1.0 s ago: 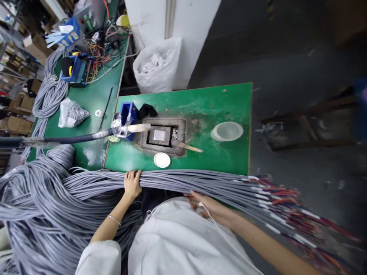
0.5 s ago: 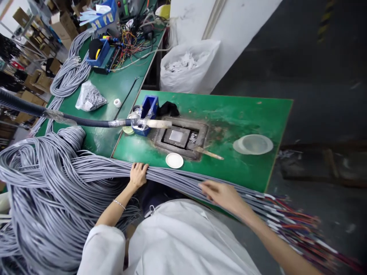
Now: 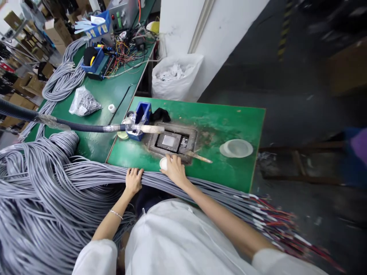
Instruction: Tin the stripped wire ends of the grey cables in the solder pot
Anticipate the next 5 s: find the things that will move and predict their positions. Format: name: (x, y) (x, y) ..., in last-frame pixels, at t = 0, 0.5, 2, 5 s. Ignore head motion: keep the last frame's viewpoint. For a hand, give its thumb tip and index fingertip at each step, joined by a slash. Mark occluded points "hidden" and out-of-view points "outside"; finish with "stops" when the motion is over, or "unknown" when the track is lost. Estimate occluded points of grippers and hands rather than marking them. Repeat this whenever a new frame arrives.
small round white lid: (165, 163) (159, 160) (140, 150) (148, 157)
left hand: (139, 182)/(143, 171) (140, 182)/(144, 171) (140, 182)/(144, 172) (169, 199)/(172, 201)
right hand: (161, 165)/(164, 157) (155, 162)/(157, 155) (136, 152)/(139, 146) (160, 213)/(159, 216)

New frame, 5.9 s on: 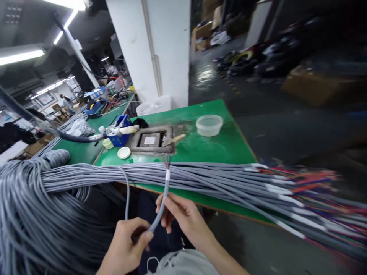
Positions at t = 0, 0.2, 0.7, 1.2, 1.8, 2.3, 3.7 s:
single grey cable with coloured wire ends: (159, 214) (147, 204) (144, 189) (149, 190) (147, 189) (139, 188) (133, 180)
left hand: (149, 224)/(154, 229) (147, 201)/(148, 193) (148, 185)/(153, 198) (153, 186)/(159, 199) (151, 184)/(154, 199) (145, 184)/(144, 200) (140, 176)/(139, 193)
right hand: (164, 197)/(156, 205) (142, 211)/(148, 225) (154, 179)/(153, 182) (155, 178)/(152, 180) (158, 182)/(154, 182) (162, 174)/(160, 180) (154, 175)/(151, 176)

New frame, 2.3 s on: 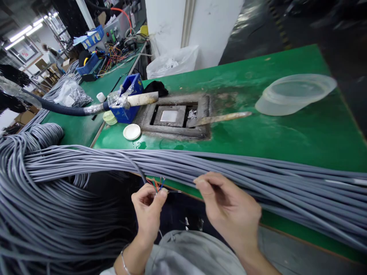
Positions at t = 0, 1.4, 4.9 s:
single grey cable with coloured wire ends: (154, 190) (141, 177) hidden
left hand: (165, 188)/(159, 204) (157, 176)/(152, 195) unknown
right hand: (197, 179)/(192, 189) (179, 176)/(176, 177) unknown

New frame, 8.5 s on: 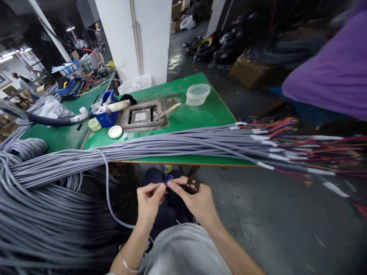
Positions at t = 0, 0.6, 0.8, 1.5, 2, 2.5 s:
single grey cable with coloured wire ends: (110, 208) (112, 168) (113, 165) (114, 169) (116, 173) (107, 175)
small dark thread snips: (192, 185) (174, 156) (177, 159) (179, 157) (177, 164) (213, 120)
left hand: (168, 184)/(170, 187) (160, 168)/(162, 179) (161, 169)/(162, 179) (158, 168)/(160, 185) (155, 169)/(156, 169) (138, 163)/(143, 171)
right hand: (169, 180)/(168, 187) (173, 153)/(167, 159) (171, 156)/(169, 163) (166, 156)/(161, 159) (161, 159)/(160, 166) (190, 121)/(200, 125)

